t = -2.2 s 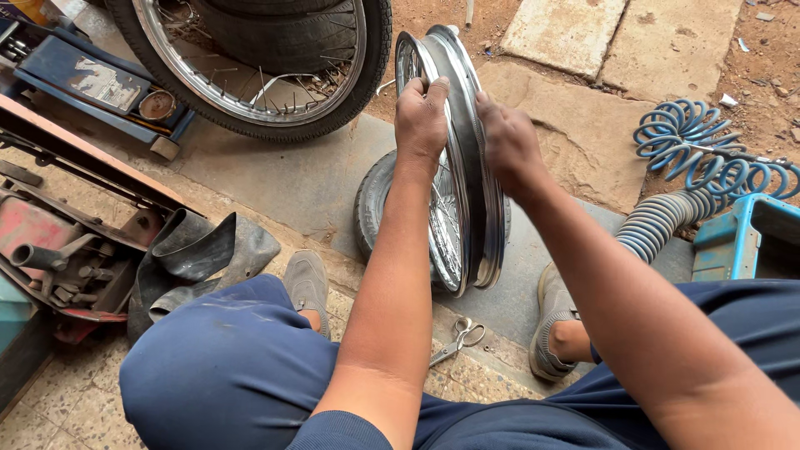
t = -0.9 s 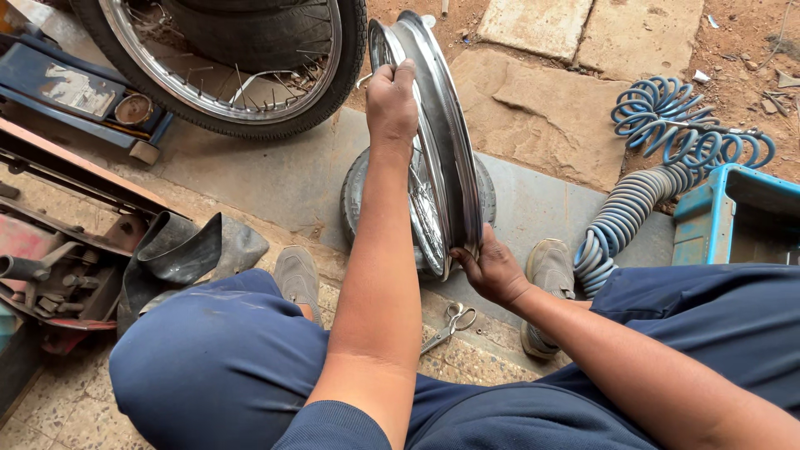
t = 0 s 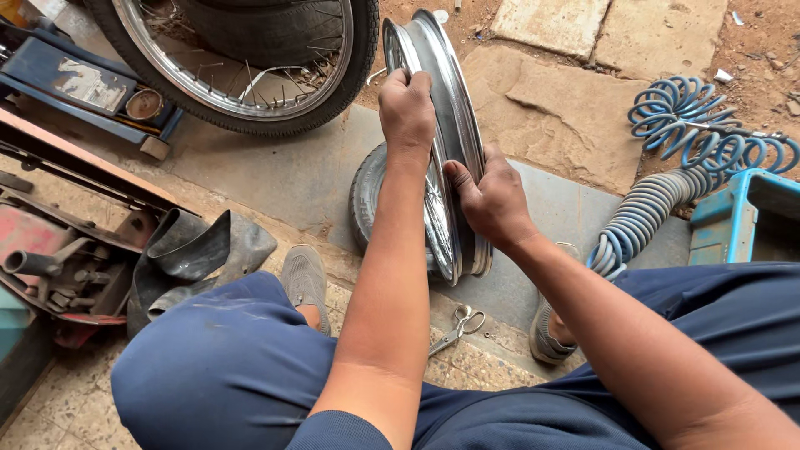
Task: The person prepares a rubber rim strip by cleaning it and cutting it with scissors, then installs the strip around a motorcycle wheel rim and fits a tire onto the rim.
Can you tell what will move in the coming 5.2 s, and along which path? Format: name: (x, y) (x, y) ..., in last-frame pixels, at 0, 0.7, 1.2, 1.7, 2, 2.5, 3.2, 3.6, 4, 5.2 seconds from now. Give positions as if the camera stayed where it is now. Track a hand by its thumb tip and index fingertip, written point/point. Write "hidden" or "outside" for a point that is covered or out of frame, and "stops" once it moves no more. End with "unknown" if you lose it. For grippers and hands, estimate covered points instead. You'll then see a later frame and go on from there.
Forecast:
left hand: (422, 75)/(428, 90) (419, 74)/(426, 84) (422, 68)/(424, 72) (431, 85)/(431, 74) (431, 82)/(432, 76) (432, 72)/(437, 75) (422, 80)/(429, 77) (403, 58)/(419, 88) (436, 65)/(442, 77) (439, 75)/(445, 80)
right hand: (447, 163)/(472, 159) (449, 189)/(462, 183) (465, 215)/(476, 207) (447, 141)/(467, 141) (460, 163)/(475, 164) (480, 180)/(483, 189) (445, 116)/(463, 141) (488, 214)/(485, 219) (476, 116)/(479, 148) (468, 140)/(472, 163)

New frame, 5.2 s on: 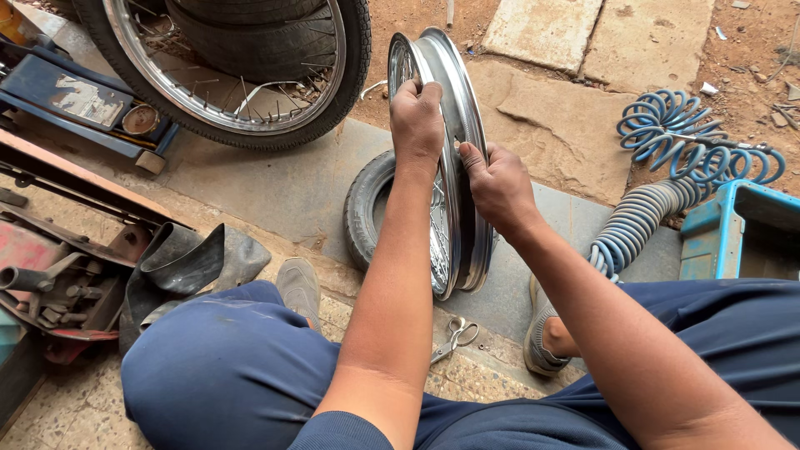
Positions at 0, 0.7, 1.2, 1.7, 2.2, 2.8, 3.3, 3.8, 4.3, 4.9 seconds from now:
left hand: (434, 83)/(440, 88) (441, 94)/(439, 91) (441, 78)/(437, 92) (429, 71)/(439, 95) (426, 71)/(434, 99) (438, 79)/(438, 84) (436, 99)/(436, 75) (429, 83)/(436, 83) (431, 81)/(436, 77) (429, 82)/(407, 74)
right hand: (463, 147)/(468, 168) (458, 157)/(472, 181) (465, 154)/(468, 185) (466, 107)/(467, 142) (470, 129)/(467, 155) (464, 144)/(477, 160) (444, 159)/(465, 154) (465, 257)/(466, 238) (463, 96)/(469, 136) (488, 161)/(489, 193)

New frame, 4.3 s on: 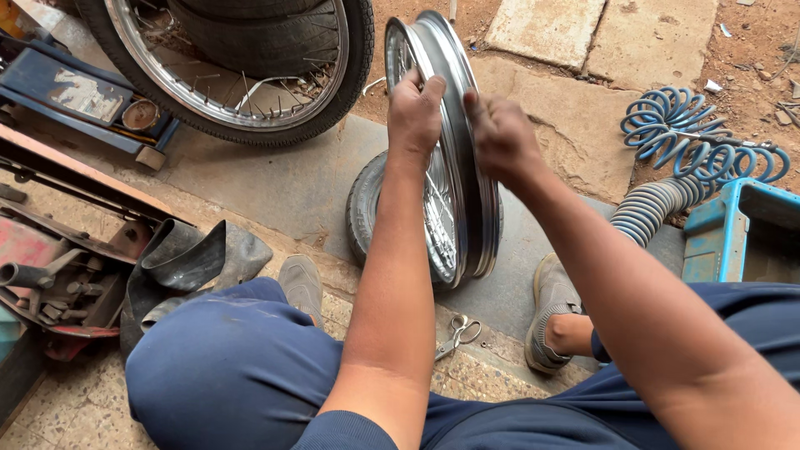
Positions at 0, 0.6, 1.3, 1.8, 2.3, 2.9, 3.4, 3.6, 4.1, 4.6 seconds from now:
chrome spoked wheel rim with hub: (445, 150) (441, 152) (444, 150) (445, 150) (445, 149) (442, 151) (447, 151) (481, 148) (504, 182) (443, 191)
left hand: (438, 77)/(442, 73) (435, 78)/(413, 69) (422, 59)/(434, 67) (426, 62)/(436, 73) (424, 61)/(434, 65) (423, 63)/(431, 71) (421, 58)/(429, 74) (432, 71)/(459, 86) (424, 157)/(418, 169) (384, 209)/(368, 210)
right hand: (470, 93)/(475, 133) (494, 159)/(494, 192) (480, 236)/(480, 237) (489, 261)/(486, 251) (492, 285)/(485, 262) (478, 277)/(482, 269) (464, 258)/(509, 205) (517, 200)/(557, 173) (575, 231)/(568, 227) (440, 275)/(436, 286)

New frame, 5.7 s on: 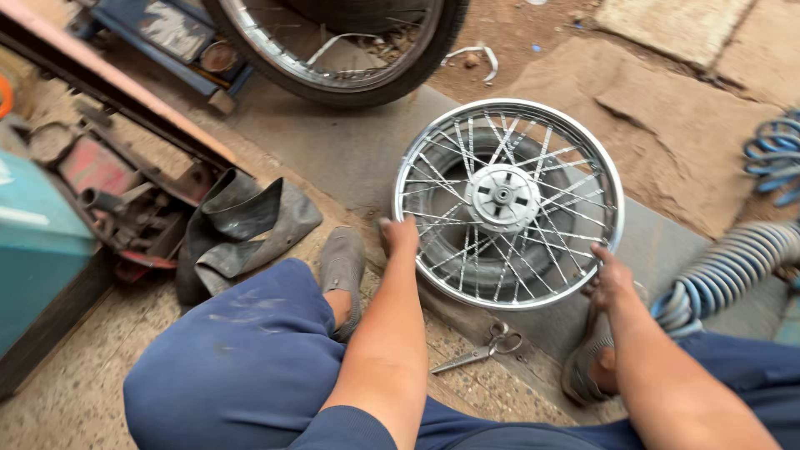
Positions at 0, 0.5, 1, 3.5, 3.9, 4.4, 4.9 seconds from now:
chrome spoked wheel rim with hub: (506, 202) (500, 162) (280, 229) (122, 228) stops
old wheel with tire and cut spokes: (335, 18) (335, 18) (335, 18) outside (397, 30) (481, 197) (494, 218)
left hand: (411, 218)/(388, 222) (386, 229)/(383, 221) (165, 307)/(174, 302) outside (386, 48)/outside (569, 253)/(566, 226) (367, 184)/(352, 192)
right hand: (590, 242)/(589, 254) (590, 170)/(594, 173) (330, 165)/(332, 169) (452, 41)/outside (590, 31)/(597, 10) (645, 164)/(618, 164) (600, 230)/(628, 245)

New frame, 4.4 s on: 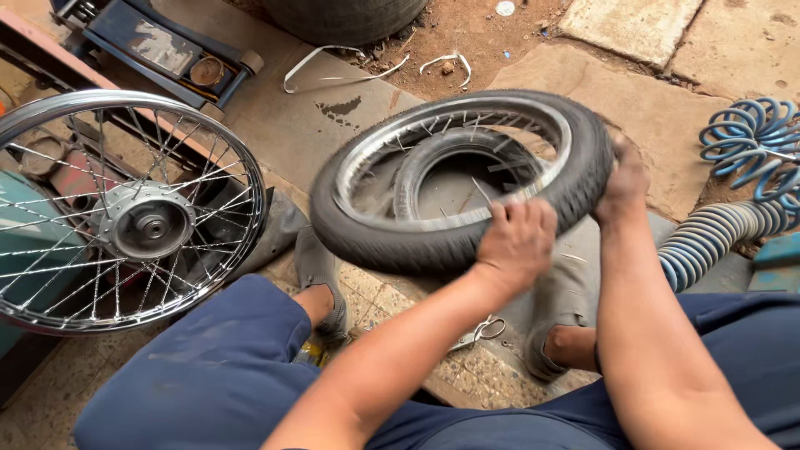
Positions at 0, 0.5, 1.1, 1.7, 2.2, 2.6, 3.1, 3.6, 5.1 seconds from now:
old wheel with tire and cut spokes: (460, 179) (478, 201) (466, 194) (469, 192) (482, 205) (467, 202) stops
left hand: (540, 227)/(536, 201) (355, 173)/(342, 182) (348, 209)/(344, 222) (355, 214)/(357, 225) (361, 217)/(331, 198) (274, 344)/(254, 278) (210, 347)/(171, 300) (215, 344)/(183, 302) (297, 317)/(294, 244)
right hand: (621, 139)/(597, 142) (589, 211)/(618, 225) (584, 225)/(575, 229) (588, 224)/(595, 238) (498, 201)/(505, 198) (379, 418)/(367, 385) outside/(364, 447) (339, 387)/(348, 370) (332, 315)/(336, 310)

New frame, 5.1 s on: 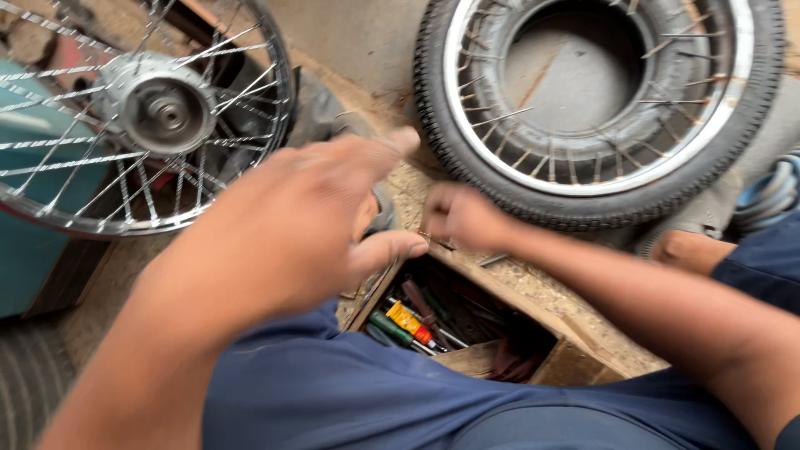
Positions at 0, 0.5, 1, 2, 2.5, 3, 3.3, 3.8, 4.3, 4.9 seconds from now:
small red-handled valve tool: (432, 225) (507, 89) (477, 103) stops
left hand: (414, 249)/(400, 134) (437, 88)/(438, 80) (456, 114)/(452, 108) stops
right hand: (423, 230)/(427, 223) (531, 87)/(514, 85) (501, 105)/(479, 106) (500, 106)/(482, 99) (483, 99)/(485, 103) (484, 93)/(490, 103) (485, 93)/(492, 110) stops

